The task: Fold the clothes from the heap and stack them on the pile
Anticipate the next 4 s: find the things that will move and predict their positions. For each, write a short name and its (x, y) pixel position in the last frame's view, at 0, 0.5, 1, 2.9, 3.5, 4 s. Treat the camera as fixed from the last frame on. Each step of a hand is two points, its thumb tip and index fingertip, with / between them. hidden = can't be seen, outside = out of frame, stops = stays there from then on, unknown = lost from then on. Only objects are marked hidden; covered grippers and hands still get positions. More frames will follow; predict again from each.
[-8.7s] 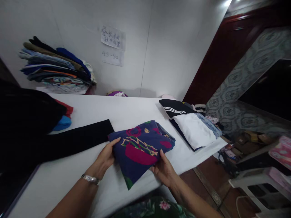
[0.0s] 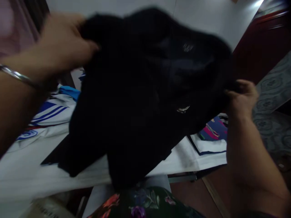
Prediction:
black blazer with crest: (141, 103) (139, 124) (136, 144) (135, 144) (136, 145) (137, 143)

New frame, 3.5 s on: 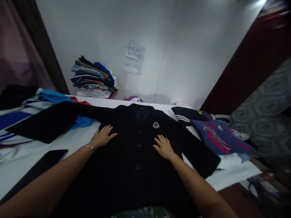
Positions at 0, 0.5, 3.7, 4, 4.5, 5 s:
black blazer with crest: (134, 159) (135, 156) (121, 166) stops
right hand: (154, 145)/(154, 138) (185, 140)/(185, 134) (146, 208)/(139, 181) (158, 213)/(154, 178) (168, 197)/(162, 191) outside

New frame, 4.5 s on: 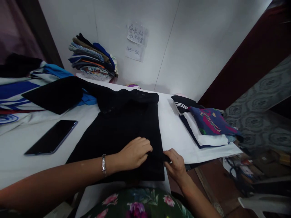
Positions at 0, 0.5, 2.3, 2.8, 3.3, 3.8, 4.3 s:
black blazer with crest: (127, 133) (125, 135) (129, 130) (132, 123) (131, 123) (130, 124) (129, 125)
left hand: (147, 154)/(151, 153) (137, 164)/(141, 167) (112, 99)/(112, 104) (117, 128)/(117, 120) (141, 145)/(146, 140) (139, 152)/(138, 153) (144, 135)/(141, 133)
right hand: (165, 158)/(161, 153) (162, 181)/(158, 174) (156, 105)/(158, 105) (166, 139)/(164, 133) (162, 152)/(164, 139) (164, 159)/(163, 159) (156, 121)/(156, 121)

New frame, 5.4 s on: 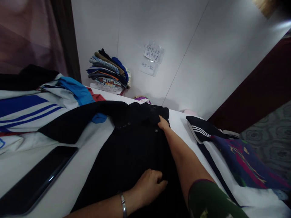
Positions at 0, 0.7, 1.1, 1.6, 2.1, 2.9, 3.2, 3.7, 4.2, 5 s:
black blazer with crest: (135, 154) (137, 153) (139, 154) (139, 157) (138, 157) (141, 160) (141, 159) (140, 158) (139, 157) (137, 158)
left hand: (166, 183)/(157, 188) (163, 183)/(158, 190) (163, 182)/(157, 189) (163, 183)/(156, 188) (164, 183)/(156, 186) (159, 155)/(154, 158) (163, 143)/(157, 143) (160, 145)/(155, 139) (158, 144)/(154, 140) (157, 145)/(158, 141)
right hand: (159, 123)/(159, 115) (155, 123)/(158, 113) (159, 128)/(160, 124) (161, 159)/(161, 148) (167, 188)/(165, 171) (162, 204)/(159, 181) (162, 204)/(159, 181) (180, 174)/(177, 162) (169, 137)/(169, 140) unknown

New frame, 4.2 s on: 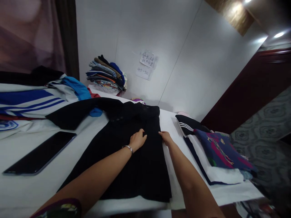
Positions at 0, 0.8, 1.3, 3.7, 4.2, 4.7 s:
left hand: (146, 135)/(144, 132) (146, 136)/(147, 133) (146, 136)/(147, 134) (160, 157)/(158, 150) (146, 136)/(141, 131) (138, 139)/(136, 132)

